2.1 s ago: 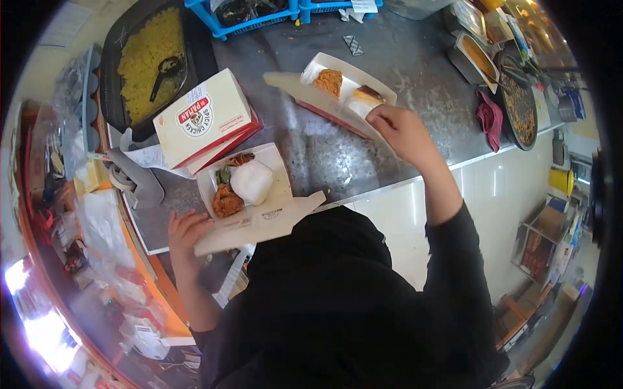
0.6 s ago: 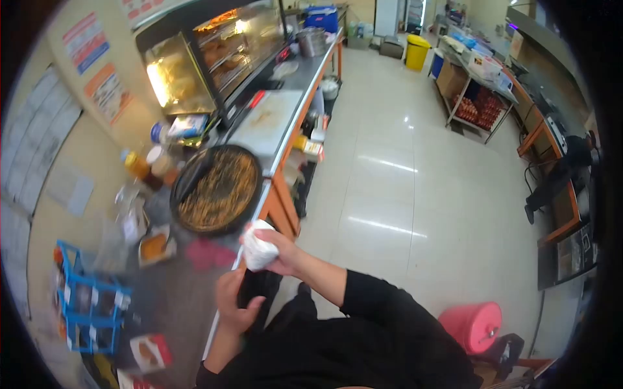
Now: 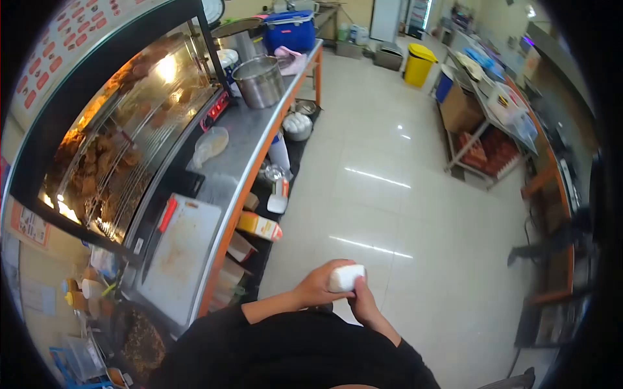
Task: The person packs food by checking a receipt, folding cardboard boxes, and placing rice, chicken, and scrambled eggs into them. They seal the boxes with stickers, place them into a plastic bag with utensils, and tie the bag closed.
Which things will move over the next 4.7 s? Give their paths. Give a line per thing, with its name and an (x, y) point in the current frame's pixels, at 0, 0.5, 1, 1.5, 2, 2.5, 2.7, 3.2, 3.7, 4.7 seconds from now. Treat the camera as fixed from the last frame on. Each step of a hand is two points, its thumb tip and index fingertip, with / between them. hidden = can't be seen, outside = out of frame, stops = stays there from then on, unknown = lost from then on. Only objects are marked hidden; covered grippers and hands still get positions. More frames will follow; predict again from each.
paper-wrapped rice portion: (347, 278) (347, 76) (307, 54) (330, 57) (336, 74) (299, 141) (262, 238) outside outside hidden
left hand: (351, 296)/(352, 262) (353, 76)/(346, 73) (311, 52)/(300, 53) (334, 57)/(325, 63) (411, 29)/(409, 30) (429, 147)/(407, 146) (493, 126)/(497, 116) outside unknown
right hand: (360, 276)/(346, 270) (372, 84)/(370, 88) (314, 55)/(302, 55) (335, 55)/(327, 61) (338, 70)/(331, 78) (298, 138)/(293, 149) (269, 231)/(230, 254) outside outside outside

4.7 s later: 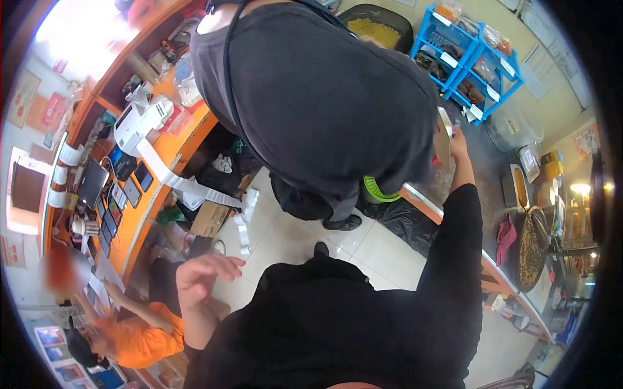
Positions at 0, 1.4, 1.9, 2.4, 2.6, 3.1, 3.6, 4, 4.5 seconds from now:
takeaway box with chicken, rice and greens: (361, 113) (361, 113) (361, 113) (345, 116) (344, 121) (349, 115) stops
black mesh food cover: (375, 29) (375, 29) (375, 29) (375, 29) (375, 29) (375, 29) (360, 36) (362, 16) outside
black serving scoop: hidden (373, 52) (373, 52) (373, 52) (373, 52) (373, 52) (373, 52) (373, 52) (363, 43)
left hand: (203, 293)/(214, 268) (147, 87)/(152, 88) (325, 91)/(341, 76) (310, 90)/(313, 91) (321, 96)/(315, 96) (305, 75)/(319, 77) (347, 49)/(345, 56) (345, 17)/(348, 20) outside
right hand: (440, 133)/(448, 126) (293, 110)/(290, 99) (459, 113)/(480, 142) (380, 124)/(382, 128) (379, 122)/(384, 127) (379, 81)/(381, 88) (392, 58)/(397, 55) (368, 54)/(364, 48) (368, 41)/(368, 39)

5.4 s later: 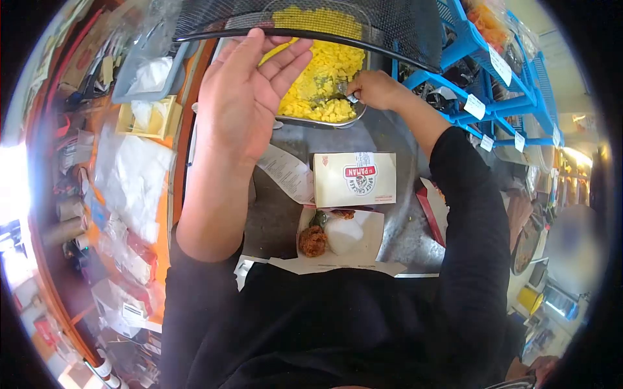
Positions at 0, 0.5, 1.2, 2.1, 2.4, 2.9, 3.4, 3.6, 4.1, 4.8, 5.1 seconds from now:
takeaway box with chicken, rice and greens: (339, 239) (339, 239) (339, 239) (339, 239) (337, 242) (332, 237) (339, 238) (336, 238) (336, 242) (271, 249) (268, 250)
black mesh food cover: (311, 21) (331, 39) (209, 50) (308, 76) (310, 81) stops
black serving scoop: (336, 99) (347, 91) (376, 222) (321, 82) stops
left hand: (252, 34)/(271, 35) (258, 41)/(273, 31) (263, 61)/(278, 64) (283, 122)/(285, 120) (293, 273)/(309, 238) (299, 249)/(291, 232) (308, 254)/(294, 231) (309, 256)/(301, 236) (335, 249)/(335, 229) (260, 275)/(255, 237) (258, 273)/(252, 236)
right hand: (357, 96)/(349, 94) (370, 91)/(362, 91) (396, 251)/(390, 244) (400, 257)/(394, 240) (396, 298)/(401, 278) (390, 269)/(407, 256) (370, 261)/(389, 244) (364, 261)/(379, 246) (355, 239)/(357, 232) (233, 196)/(239, 191) (225, 215)/(236, 212)

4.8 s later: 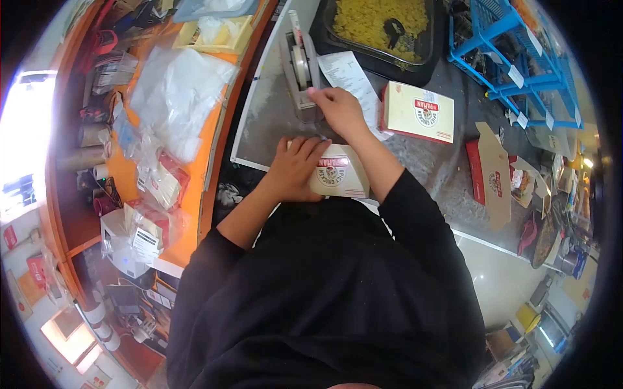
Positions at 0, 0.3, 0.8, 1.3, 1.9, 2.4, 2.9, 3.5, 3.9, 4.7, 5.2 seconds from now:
takeaway box with chicken, rice and greens: (331, 171) (331, 171) (332, 169) (333, 144) (323, 143) stops
takeaway box with chicken and sauce: (491, 175) (491, 175) (491, 175) (491, 169) (450, 192) (442, 188) (452, 188) (451, 192) (424, 180) (426, 174) (426, 174)
labelled takeaway box with chicken and wrapped rice: (526, 182) (526, 182) (526, 182) (526, 182) (526, 182) (526, 182) (526, 182) (526, 182) (516, 184) (489, 180) (497, 183)
left hand: (319, 193)/(328, 142) (317, 191)/(324, 142) (318, 189)/(326, 143) (336, 182)/(350, 143) (454, 200)/(456, 182) (440, 181)/(431, 164) (465, 181)/(468, 162) (454, 213)/(472, 175) (430, 206)/(450, 159) (474, 170)/(468, 153) (488, 163)/(478, 154)
right hand: (314, 96)/(317, 97) (303, 112)/(311, 116) (340, 144)/(349, 131) (509, 195)/(528, 200) (487, 227)/(496, 222) (482, 200)/(484, 194) (485, 188)/(490, 179) (506, 175)/(512, 173) (493, 204)/(494, 200) (493, 198)/(500, 192) (502, 197)/(504, 193)

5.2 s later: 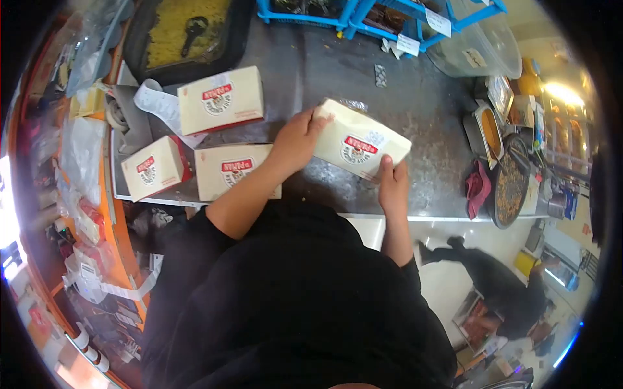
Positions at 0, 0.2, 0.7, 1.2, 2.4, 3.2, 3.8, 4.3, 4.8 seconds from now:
labelled takeaway box with chicken and wrapped rice: (360, 141) (352, 143) (353, 150) (352, 152) (346, 152) (202, 166) (142, 196) (147, 196) (150, 190)
left hand: (323, 120)/(315, 114) (323, 115)/(315, 111) (347, 127)/(358, 110) (347, 127)/(358, 112) (349, 127)/(354, 117) (179, 209)/(155, 157) (123, 210)/(110, 178) (123, 211)/(113, 176) (124, 205)/(114, 169)
right hand: (384, 157)/(395, 149) (378, 154)/(389, 148) (373, 146)/(387, 132) (373, 146)/(385, 133) (368, 139)/(372, 130) (221, 184)/(177, 130) (121, 142)/(133, 137) (130, 158)/(141, 156) (136, 170)/(136, 158)

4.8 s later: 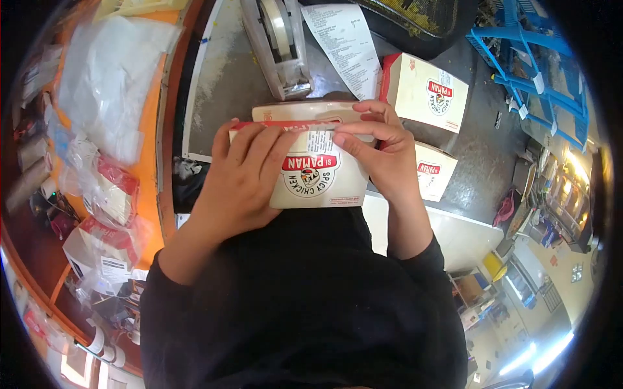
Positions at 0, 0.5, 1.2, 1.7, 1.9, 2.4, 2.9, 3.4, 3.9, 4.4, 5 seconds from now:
labelled takeaway box with chicken and wrapped rice: (307, 165) (319, 172) (475, 131) (458, 195) (458, 195) hidden hidden hidden hidden hidden hidden
long strip of order labels: (182, 268) (182, 268) (182, 268) (182, 268) (149, 267) (159, 288) (163, 335) (163, 346) (168, 353) stops
printed order sticker: hidden hidden hidden hidden hidden hidden (160, 373) (169, 377) (170, 373) (172, 375) (191, 377)
left hand: (276, 193)/(292, 130) (281, 196)/(312, 145) (291, 195)/(260, 162) (152, 288)/(145, 300) (143, 283)/(141, 277) (146, 337)/(139, 329) (159, 382)/(146, 376) (182, 377)/(159, 376) (163, 375)/(155, 366) (165, 377)/(158, 369) (167, 378)/(159, 368)
right hand: (338, 144)/(342, 125) (354, 135)/(355, 111) (470, 151)/(497, 139) (227, 287)/(213, 287) (181, 304)/(172, 309) (179, 329)/(174, 323) (194, 369)/(185, 364) (164, 384)/(152, 385) (167, 379)/(161, 379) (169, 380)/(166, 381) (178, 378)/(174, 377)

